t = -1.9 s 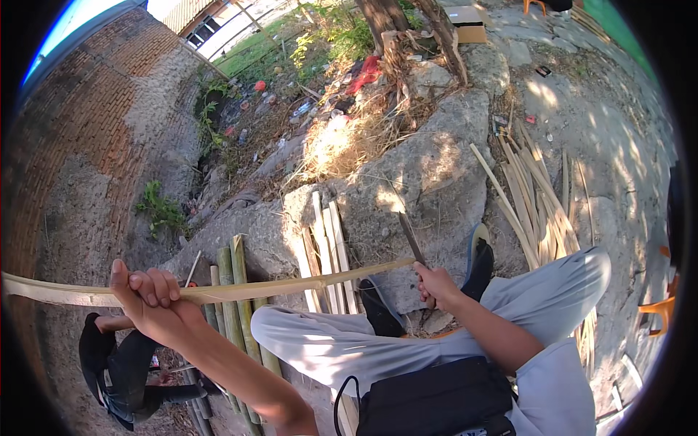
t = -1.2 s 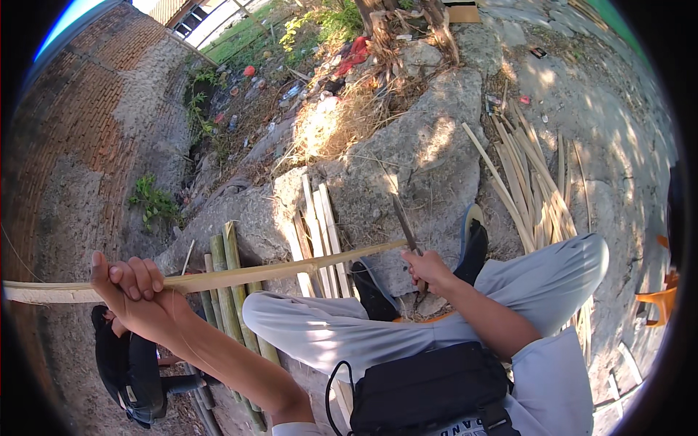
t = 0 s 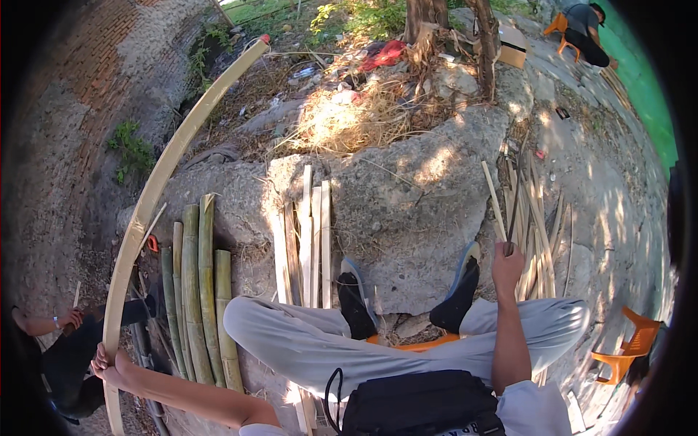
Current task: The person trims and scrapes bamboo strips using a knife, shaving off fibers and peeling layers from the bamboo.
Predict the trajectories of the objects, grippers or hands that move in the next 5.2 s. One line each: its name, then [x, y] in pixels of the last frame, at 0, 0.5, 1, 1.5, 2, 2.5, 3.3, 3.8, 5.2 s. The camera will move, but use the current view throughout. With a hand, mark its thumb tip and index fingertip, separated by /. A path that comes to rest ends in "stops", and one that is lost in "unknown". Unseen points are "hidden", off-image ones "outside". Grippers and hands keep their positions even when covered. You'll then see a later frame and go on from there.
long pale bamboo strip: [147, 202] [247, 303] [250, 330] [278, 320] [275, 254] [325, 260] [296, 279] [387, 334] [433, 325]
long knife with wooden handle: [513, 221] [469, 199] [487, 206] [473, 227] [452, 222] [384, 250] [348, 258] [365, 268] [414, 280]
left hand: [87, 354]/[102, 365] [89, 338]/[110, 357] [114, 327]/[144, 354] unknown
right hand: [500, 239]/[501, 250] [462, 238]/[466, 250] [486, 231]/[476, 252] [477, 247]/[484, 252] [453, 261]/[458, 246] [415, 288]/[414, 279] [386, 309]/[392, 308] [406, 331]/[412, 321] [429, 321]/[434, 322]

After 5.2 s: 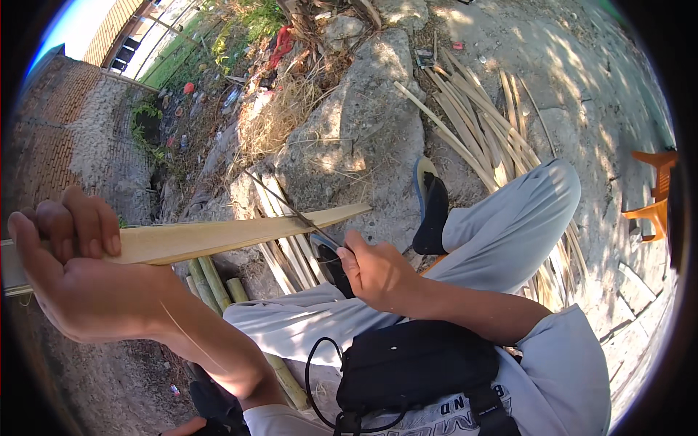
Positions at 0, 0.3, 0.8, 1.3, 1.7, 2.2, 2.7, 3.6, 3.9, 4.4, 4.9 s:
long pale bamboo strip: [191, 240] [191, 240] [194, 220] [187, 241] [184, 235] [193, 243] [200, 240] [199, 245] [209, 249] [216, 267] [205, 273]
long knife with wooden handle: [305, 221] [277, 229] [304, 203] [279, 228] [287, 223] [258, 236] [317, 223] [374, 221] [299, 223] [297, 230] [329, 222]
left hand: [26, 212]/[55, 244] [22, 225]/[56, 256] [43, 184]/[74, 196] [50, 225]/[75, 236] [47, 212]/[73, 226] [42, 238]/[64, 246] [40, 236]/[61, 243] [53, 251]/[70, 248] [59, 258]/[71, 251] [71, 286]/[88, 296] [74, 296]/[89, 293]
right hand: [343, 251]/[354, 251] [324, 275]/[338, 270] [344, 233]/[356, 233] [326, 264]/[341, 261] [327, 255]/[341, 253] [322, 268]/[338, 264] [353, 246]/[363, 243] [381, 231]/[389, 228] [329, 245]/[339, 243] [326, 251]/[337, 248] [349, 243]/[357, 239]

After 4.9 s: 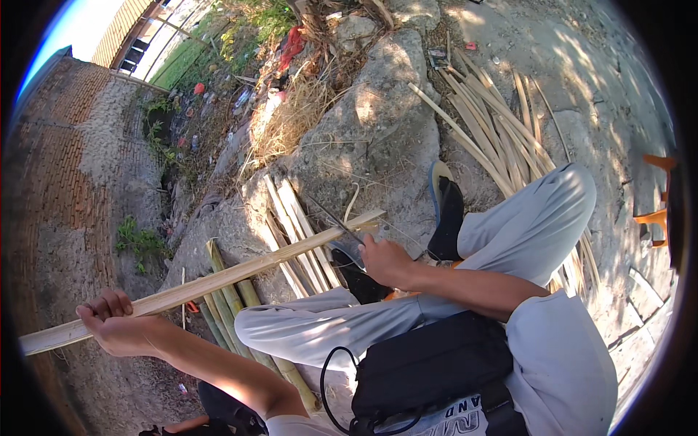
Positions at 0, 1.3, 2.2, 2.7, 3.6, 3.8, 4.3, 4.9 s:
long pale bamboo strip: [213, 281] [227, 293] [237, 286] [253, 295] [242, 289] [239, 293] [238, 293] [226, 283]
long knife with wooden handle: [341, 226] [343, 233] [305, 257] [292, 264] [314, 251] [342, 235] [355, 229] [368, 227]
left hand: [79, 308]/[94, 304] [95, 323]/[115, 335] [87, 324]/[105, 335] [93, 349]/[109, 357] [101, 337]/[117, 343] [100, 340]/[117, 348] [90, 338]/[96, 327] [95, 312]/[108, 310]
right hand: [361, 247]/[369, 243] [362, 248]/[372, 247] [352, 269]/[359, 266] [341, 276]/[350, 273] [349, 270]/[358, 265] [371, 249]/[379, 247] [372, 240]/[380, 241] [385, 237]/[393, 238]

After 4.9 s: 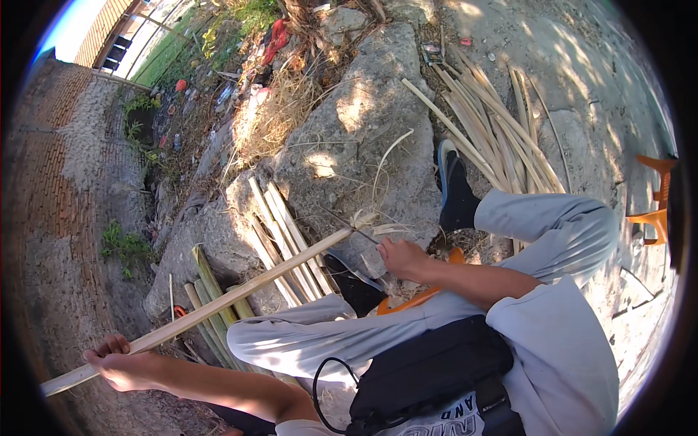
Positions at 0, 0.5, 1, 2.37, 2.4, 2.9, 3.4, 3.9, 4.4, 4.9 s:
long pale bamboo strip: [218, 304] [214, 295] [221, 287] [217, 287] [217, 288] [210, 291] [209, 290] [209, 294] [213, 294] [228, 313]
long knife with wooden handle: [363, 234] [354, 245] [351, 254] [364, 252] [366, 250] [393, 232] [399, 224] [390, 232] [410, 220] [385, 243]
left hand: [86, 347]/[99, 343] [78, 335]/[96, 333] [76, 333]/[91, 327] [80, 325]/[97, 323] [79, 328]/[97, 326] [80, 328]/[96, 326] [79, 321]/[98, 323] [81, 326]/[98, 328] [82, 329]/[100, 330] [90, 369]/[106, 370]
right hand: [381, 245]/[390, 244] [372, 252]/[379, 247] [384, 267]/[391, 267] [399, 257]/[406, 257] [397, 263]/[404, 262] [413, 245]/[420, 243] [418, 240]/[424, 238] [411, 247]/[419, 244] [417, 237]/[423, 234] [399, 247]/[407, 246]

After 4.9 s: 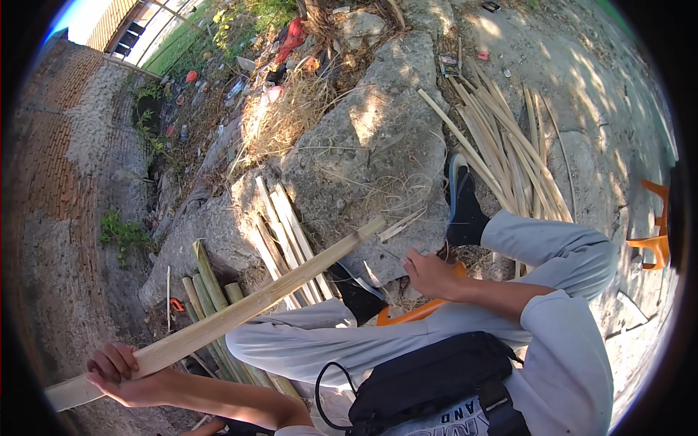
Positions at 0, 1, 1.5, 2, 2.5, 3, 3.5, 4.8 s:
long pale bamboo strip: [231, 316] [249, 342] [235, 330] [241, 326] [244, 324] [292, 330] [305, 332] [302, 335]
long knife with wooden handle: [390, 254] [371, 251] [365, 247] [354, 253] [333, 254] [334, 273] [392, 234] [370, 267]
left hand: [87, 365]/[103, 367] [96, 425]/[83, 394] [94, 391]/[86, 373] [99, 384]/[93, 371] [96, 380]/[96, 372] [140, 433]/[143, 427] outside outside
right hand: [404, 259]/[412, 258] [376, 257]/[385, 258] [379, 259]/[388, 260] [371, 266]/[381, 267] [368, 270]/[377, 268] [376, 282]/[385, 277] [415, 244]/[423, 240] [410, 269]/[418, 265]

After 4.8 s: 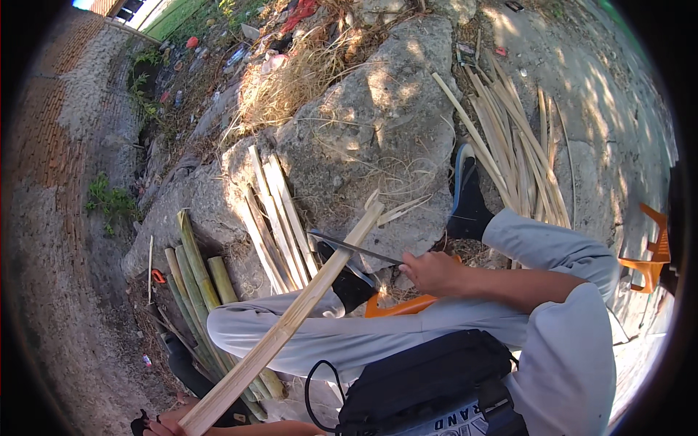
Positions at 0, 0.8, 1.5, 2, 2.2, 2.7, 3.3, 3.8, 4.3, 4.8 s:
long pale bamboo strip: [289, 322] [286, 318] [280, 320] [209, 345] [209, 348] [151, 308] [138, 269] [90, 285] [117, 231] [269, 128]
long knife with wooden handle: [365, 252] [407, 219] [396, 229] [238, 302] [373, 231] [383, 214] [409, 170] [440, 13] [536, 45] [409, 32]
left hand: outside/[150, 431] [133, 424]/[149, 425] [131, 420]/[143, 417] [85, 395]/[81, 388] [84, 395]/[79, 386] [56, 326]/[49, 301] [52, 272]/[53, 241] [43, 302]/[46, 282] [62, 326]/[66, 314] [175, 236]/[192, 232]
right hand: [408, 259]/[416, 255] [427, 235]/[437, 234] [414, 241]/[424, 242] [303, 326]/[315, 314] [384, 250]/[394, 249] [392, 236]/[403, 242] [411, 198]/[420, 203] [472, 80]/[483, 100] [518, 54]/[514, 72] [365, 35]/[374, 53]

